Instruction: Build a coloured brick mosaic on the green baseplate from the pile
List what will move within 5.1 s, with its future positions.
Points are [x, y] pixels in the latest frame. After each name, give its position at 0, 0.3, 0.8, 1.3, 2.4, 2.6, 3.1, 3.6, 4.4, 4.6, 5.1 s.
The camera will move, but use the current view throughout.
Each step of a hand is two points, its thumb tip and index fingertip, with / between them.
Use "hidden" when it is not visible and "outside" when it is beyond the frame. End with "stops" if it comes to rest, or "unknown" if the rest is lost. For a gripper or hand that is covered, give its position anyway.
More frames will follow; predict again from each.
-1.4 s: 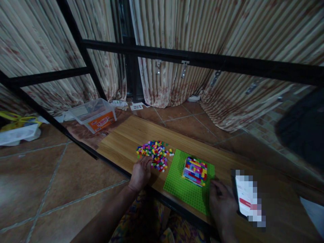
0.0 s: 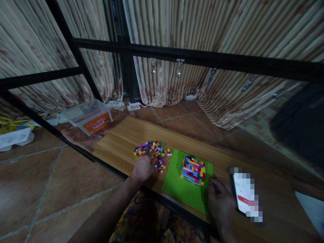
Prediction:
small red brick: hidden [160, 158] [177, 160] hidden hidden hidden hidden hidden hidden hidden hidden
left hand: [154, 158]/[157, 156] [161, 159]/[160, 159] [176, 161]/[179, 161] [196, 170]/[199, 174] [195, 169]/[199, 162] [194, 175]/[201, 170] [195, 178]/[200, 170] [183, 170]/[191, 162] [164, 151]/[168, 151] [164, 151]/[167, 150] [171, 151]/[173, 152]

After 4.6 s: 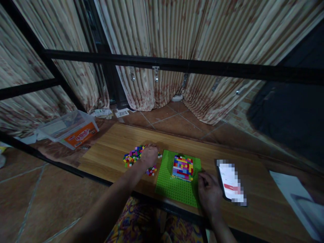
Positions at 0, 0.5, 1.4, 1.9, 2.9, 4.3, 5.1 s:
left hand: [154, 154]/[157, 153] [160, 153]/[162, 154] [182, 166]/[186, 166] [182, 171]/[186, 167] [150, 178]/[153, 174] [180, 165]/[182, 165] [179, 166]/[181, 166]

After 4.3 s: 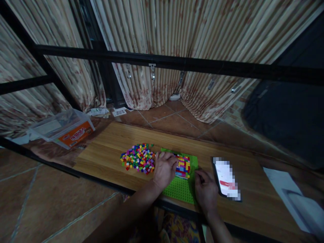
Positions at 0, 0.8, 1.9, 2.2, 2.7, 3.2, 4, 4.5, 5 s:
left hand: [177, 163]/[179, 163] [177, 164]/[178, 164] [177, 170]/[181, 165] [162, 168]/[163, 159] [145, 170]/[150, 164] [147, 166]/[150, 165] [172, 169]/[177, 166] [181, 168]/[185, 168] [182, 167]/[188, 169]

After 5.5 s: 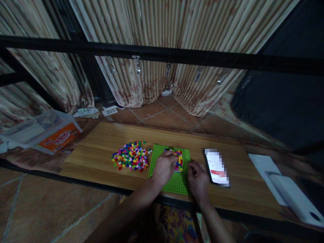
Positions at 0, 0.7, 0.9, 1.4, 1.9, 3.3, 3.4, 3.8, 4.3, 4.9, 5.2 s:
left hand: [177, 160]/[178, 166] [176, 161]/[179, 162] [174, 163]/[179, 164] [174, 165]/[180, 163] [174, 166]/[180, 163] [176, 168]/[181, 164] [176, 168]/[180, 164] [172, 167]/[177, 159] [166, 170]/[165, 158] [169, 170]/[164, 156] [169, 170]/[164, 155]
right hand: [190, 166]/[187, 166] [190, 167]/[187, 166] [190, 167]/[187, 166] [190, 167]/[187, 165] [190, 167]/[187, 166] [189, 167]/[188, 166] [189, 167]/[188, 166] [189, 167]/[188, 166] [190, 167]/[187, 166] [180, 152]/[180, 149] [179, 153]/[178, 151]

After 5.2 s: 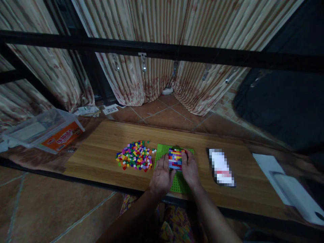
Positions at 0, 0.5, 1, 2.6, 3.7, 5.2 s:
small green brick: [148, 142] [148, 142] [148, 142] hidden [186, 163] hidden
left hand: [174, 170]/[169, 154] [175, 170]/[170, 154] [175, 170]/[170, 155] [174, 169]/[175, 158] [174, 169]/[169, 154] [174, 169]/[169, 155]
right hand: [185, 152]/[182, 150] [186, 153]/[182, 150] [186, 156]/[184, 150] [151, 144]/[150, 145] [189, 165]/[187, 164] [189, 159]/[188, 158]

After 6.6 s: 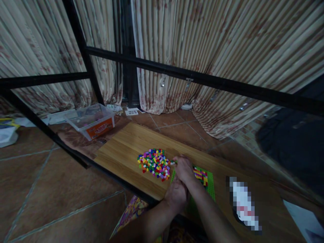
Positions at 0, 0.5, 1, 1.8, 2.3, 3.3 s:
small white brick: [174, 163] [176, 162] [178, 160] [209, 182] hidden hidden
right hand: [176, 164]/[172, 161] [176, 162]/[174, 163] [178, 162]/[176, 162] [210, 184]/[207, 182] [202, 180]/[196, 178] [204, 188]/[196, 179]

